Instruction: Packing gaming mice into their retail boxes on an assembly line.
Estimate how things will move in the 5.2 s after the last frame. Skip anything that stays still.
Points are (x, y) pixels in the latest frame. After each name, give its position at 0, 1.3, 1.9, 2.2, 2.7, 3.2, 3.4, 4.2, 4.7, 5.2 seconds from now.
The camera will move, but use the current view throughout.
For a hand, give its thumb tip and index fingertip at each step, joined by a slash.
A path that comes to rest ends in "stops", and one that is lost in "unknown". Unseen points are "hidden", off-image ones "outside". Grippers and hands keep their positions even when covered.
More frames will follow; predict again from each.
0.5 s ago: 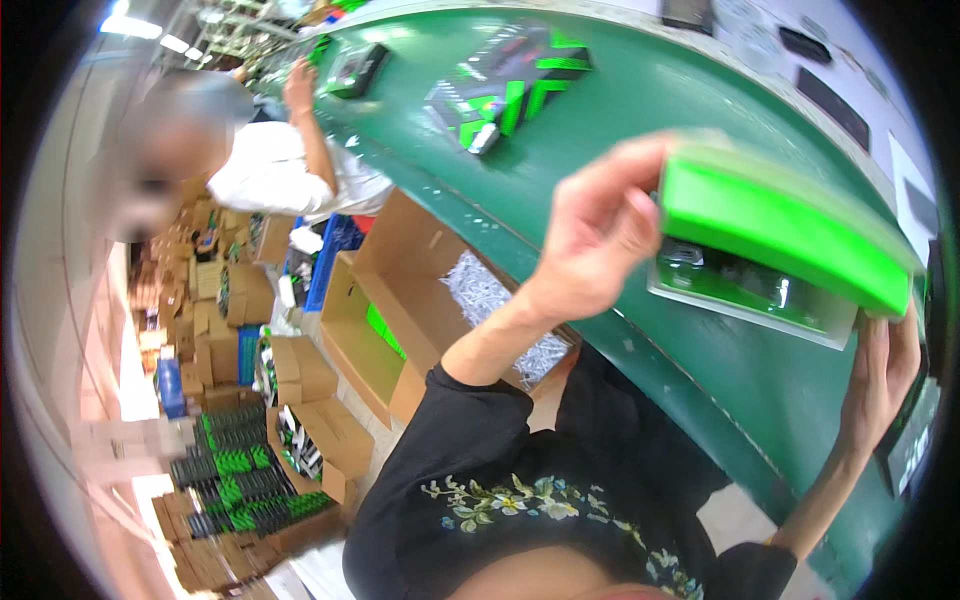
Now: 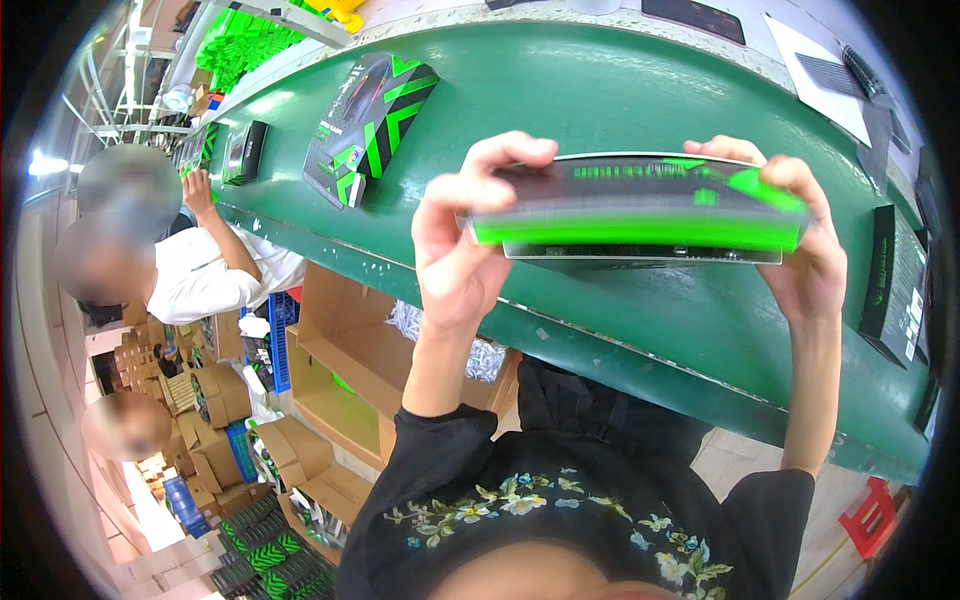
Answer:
black and green gaming mouse box: (638, 210) (689, 280) (694, 254) (748, 306) (840, 273) (871, 290) stops
black and green gaming mouse box: (367, 127) (367, 127) (367, 127) (367, 127) (393, 124) (458, 138) (562, 157) (601, 197) stops
small white adhesive backing strip: hidden hidden hidden hidden hidden hidden hidden (504, 265) (507, 275) (451, 342)
small white adhesive backing strip: (355, 190) (355, 190) (355, 190) (355, 190) (386, 189) (499, 209) (655, 228) (677, 272) (685, 288) (693, 291)
left hand: (495, 241)/(488, 198) (517, 282)/(530, 224) (580, 223)/(561, 180) (622, 229)/(625, 187) (362, 156)/(336, 134) (448, 182)/(391, 155) (506, 218)/(473, 180) (498, 242)/(492, 240) (497, 249)/(496, 246) (441, 322)/(434, 319)
right hand: (791, 203)/(752, 168) (723, 279)/(689, 255) (735, 230)/(727, 148) (772, 179)/(749, 177) (775, 232)/(801, 170) (772, 199)/(785, 152) (655, 251)/(644, 198) (673, 252)/(683, 247) (680, 258)/(687, 254) (709, 299)/(714, 289)

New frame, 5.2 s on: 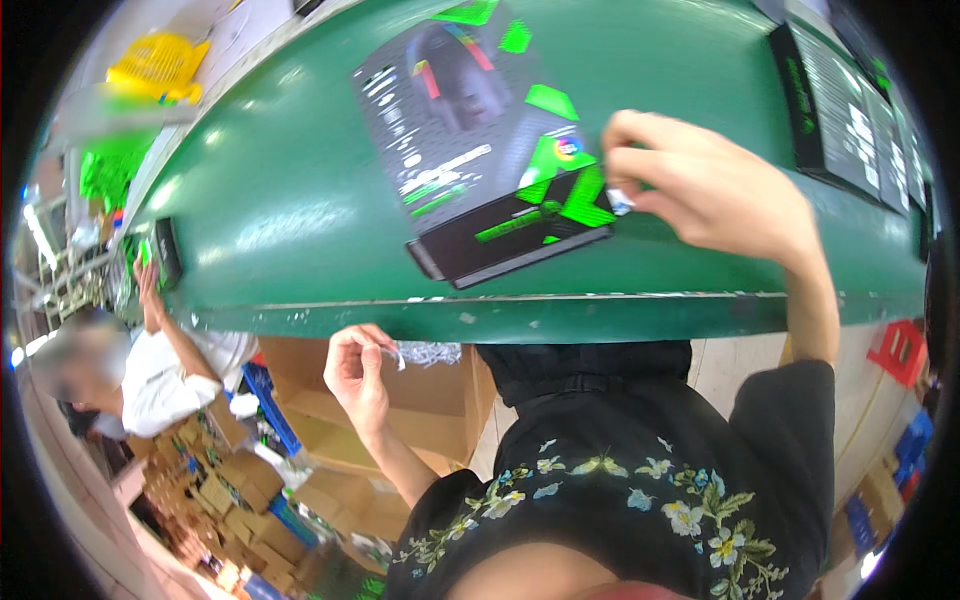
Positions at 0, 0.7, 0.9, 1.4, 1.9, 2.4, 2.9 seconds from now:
black and green gaming mouse box: (480, 145) (480, 145) (496, 160) (447, 247) (447, 220) (457, 215) (503, 233)
left hand: (376, 343)/(371, 341) (326, 342)/(299, 327) (426, 279)/(453, 233) (316, 361)/(281, 265) (318, 295)/(277, 273) (321, 300)/(270, 233) (444, 330)/(414, 302)
right hand: (650, 199)/(650, 185) (641, 208)/(606, 124) (611, 261)/(573, 159) (703, 231)/(628, 115) (681, 206)/(549, 109) (703, 156)/(582, 64) (688, 260)/(667, 165)

